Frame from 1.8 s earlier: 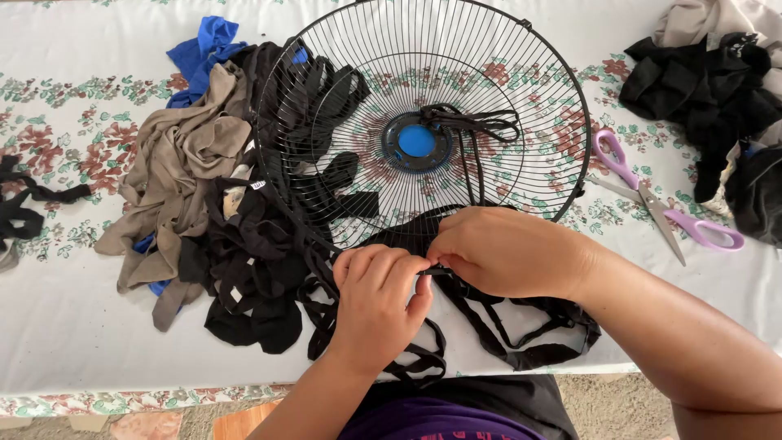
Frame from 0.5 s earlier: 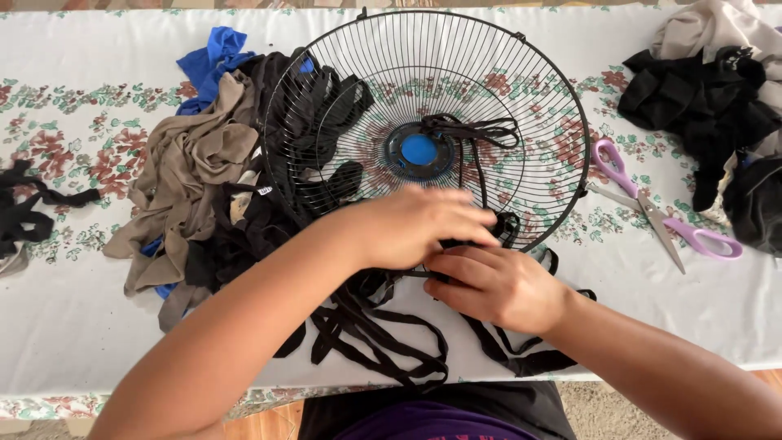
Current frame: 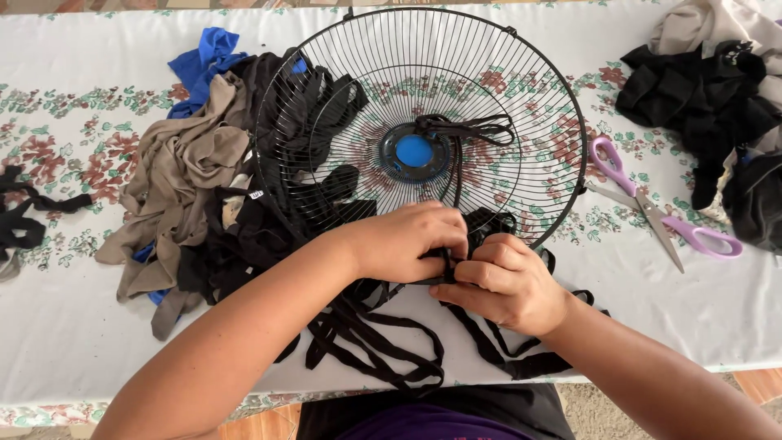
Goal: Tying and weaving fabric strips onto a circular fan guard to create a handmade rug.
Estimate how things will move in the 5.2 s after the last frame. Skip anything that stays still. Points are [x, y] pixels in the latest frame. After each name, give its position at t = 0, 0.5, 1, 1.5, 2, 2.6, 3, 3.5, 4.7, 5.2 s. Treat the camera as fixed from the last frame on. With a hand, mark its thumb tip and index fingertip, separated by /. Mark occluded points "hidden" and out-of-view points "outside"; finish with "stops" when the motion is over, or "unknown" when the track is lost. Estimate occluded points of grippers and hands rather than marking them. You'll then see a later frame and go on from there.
black wire fan guard: [417, 143] [417, 144] [417, 144] [417, 144] [417, 144] [417, 144] [417, 144] [419, 147] [423, 145] [421, 121]
black fabric strip: [459, 137] [446, 149] [450, 169] [446, 172] [451, 171] [457, 177] [451, 191] [418, 116] [319, 113] [440, 125]
left hand: [441, 269]/[455, 260] [431, 246]/[424, 259] [456, 248]/[471, 257] [455, 238]/[445, 258] [464, 249]/[456, 243] [444, 241]/[444, 237] [452, 183]/[431, 182] [354, 92]/[339, 113] outside [474, 230]/[500, 230]
right hand: [456, 300]/[435, 291] [480, 328]/[449, 309] [483, 336]/[462, 330] [464, 271]/[468, 264] [479, 251]/[473, 238] [494, 317]/[474, 305] [457, 314]/[461, 283] [577, 217]/[558, 209] [451, 287]/[419, 242] [453, 255]/[447, 253]

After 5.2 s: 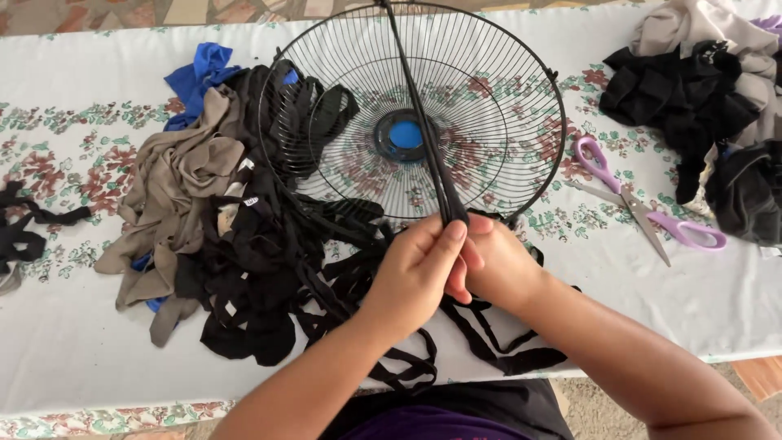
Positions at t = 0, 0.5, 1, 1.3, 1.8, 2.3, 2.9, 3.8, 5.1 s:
black fabric strip: [425, 128] [421, 150] [422, 148] [437, 139] [423, 147] [420, 154] [422, 150] [411, 148] [421, 147]
left hand: [460, 227]/[486, 227] [450, 273]/[465, 254] [468, 325]/[458, 314] [388, 287]/[398, 244] [450, 330]/[447, 321] [431, 253]/[452, 247] [443, 266]/[458, 274] [420, 270]/[438, 284] [456, 292]/[463, 285]
right hand: [444, 254]/[438, 252] [489, 240]/[476, 214] [441, 254]/[448, 260] [472, 237]/[460, 255] [447, 263]/[429, 282] [438, 272]/[444, 297] [473, 246]/[467, 228] [467, 238]/[456, 230] [441, 261]/[422, 270]

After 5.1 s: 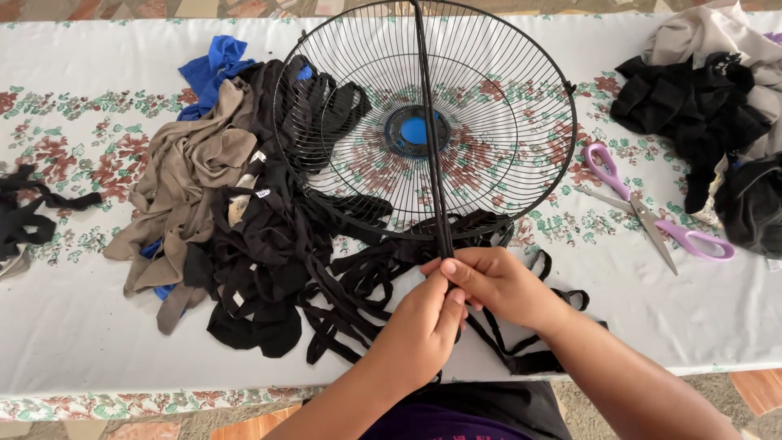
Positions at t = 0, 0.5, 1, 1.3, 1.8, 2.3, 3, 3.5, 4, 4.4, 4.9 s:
left hand: [463, 291]/[470, 286] [412, 237]/[432, 212] [418, 238]/[444, 192] [429, 248]/[450, 218] [428, 253]/[453, 227] [441, 252]/[449, 229] [435, 244]/[443, 226] [425, 240]/[437, 221] [422, 243]/[437, 221] [419, 238]/[429, 210] [434, 227]/[415, 186]
right hand: [448, 260]/[429, 269] [436, 259]/[430, 275] [432, 254]/[436, 275] [432, 273]/[451, 288] [439, 260]/[439, 277] [440, 250]/[447, 261] [435, 258]/[435, 252] [476, 229]/[482, 226] [437, 231]/[440, 230] [439, 214]/[453, 222] [431, 191]/[438, 200]

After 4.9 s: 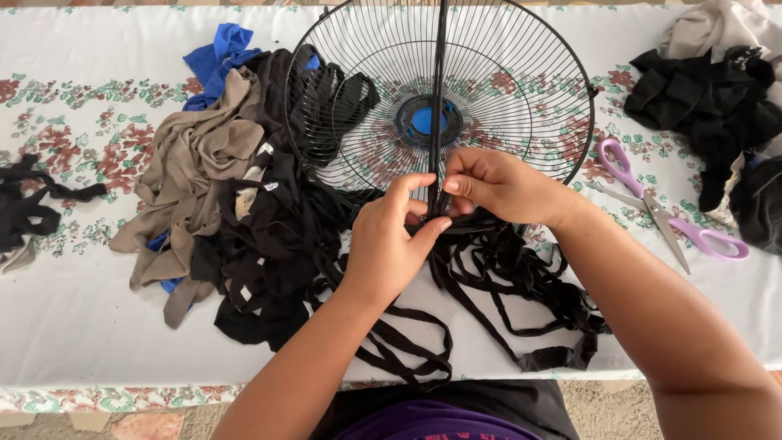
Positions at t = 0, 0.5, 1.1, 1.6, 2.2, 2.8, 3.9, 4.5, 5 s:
black fabric strip: [436, 132] [430, 131] [437, 77] [444, 126] [439, 125] [440, 123] [448, 126] [448, 129] [458, 126]
left hand: [448, 223]/[429, 181] [426, 217]/[416, 190] [424, 209]/[426, 195] [429, 210]/[432, 194] [419, 223]/[403, 181] [423, 218]/[405, 194] [441, 218]/[409, 199] [439, 216]/[408, 200] [447, 161]/[437, 108]
right hand: [445, 186]/[451, 195] [507, 149]/[472, 140] [394, 145]/[385, 122] [444, 222]/[441, 205] [437, 238]/[446, 227] [447, 224]/[450, 215] [468, 197]/[466, 186] [503, 198]/[519, 229] [447, 260]/[476, 267]

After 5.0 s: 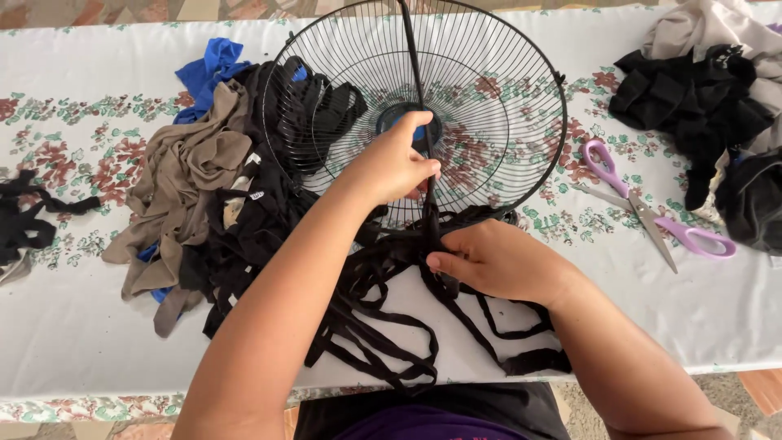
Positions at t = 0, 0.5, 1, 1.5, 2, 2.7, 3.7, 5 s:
black wire fan guard: [411, 122] [413, 121] [411, 119] [419, 115] [419, 103] [416, 103] [413, 109] [413, 109]
black fabric strip: [426, 132] [423, 147] [421, 127] [431, 77] stops
long black fabric strip: hidden hidden hidden hidden hidden [475, 269] [489, 138] hidden
tangled bunch of black fabric strips: [437, 287] [437, 287] [437, 287] [437, 287] [437, 287] [437, 287] [437, 287] [435, 258]
left hand: [432, 166]/[421, 114] [428, 151]/[410, 118] [425, 175]/[430, 155] [416, 210]/[398, 195] [436, 212]/[458, 194] [425, 207]/[450, 181] [409, 192]/[430, 193] [353, 181]/[362, 173]
right hand: [432, 262]/[461, 269] [446, 344]/[463, 349] [483, 211]/[470, 240] [467, 239]/[465, 212] [554, 163]/[534, 145] [481, 263]/[462, 257] [524, 120]/[510, 114] [380, 331]/[374, 265]

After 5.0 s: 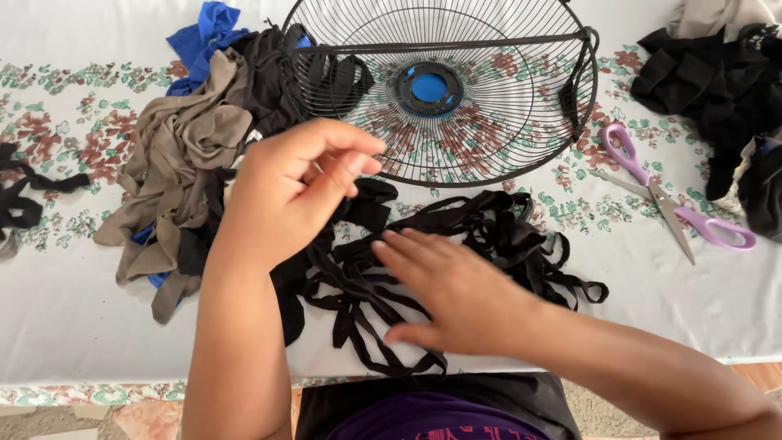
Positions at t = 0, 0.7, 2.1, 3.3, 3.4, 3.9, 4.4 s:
long black fabric strip: hidden [447, 220] [443, 143] [412, 92] [423, 81] [436, 187] [443, 139]
tangled bunch of black fabric strips: [458, 251] [522, 240] stops
left hand: [365, 163]/[375, 155] [383, 168]/[393, 160] [300, 140]/[304, 137] [209, 101]/[244, 100] [280, 115]/[310, 116] [409, 180]/[433, 178] [292, 122]/[304, 145]
right hand: [389, 323]/[384, 253] [528, 215]/[517, 187] [680, 74]/[675, 119] [606, 74]/[601, 111] [582, 101]/[565, 133] [444, 200]/[462, 139] [661, 75]/[659, 118]

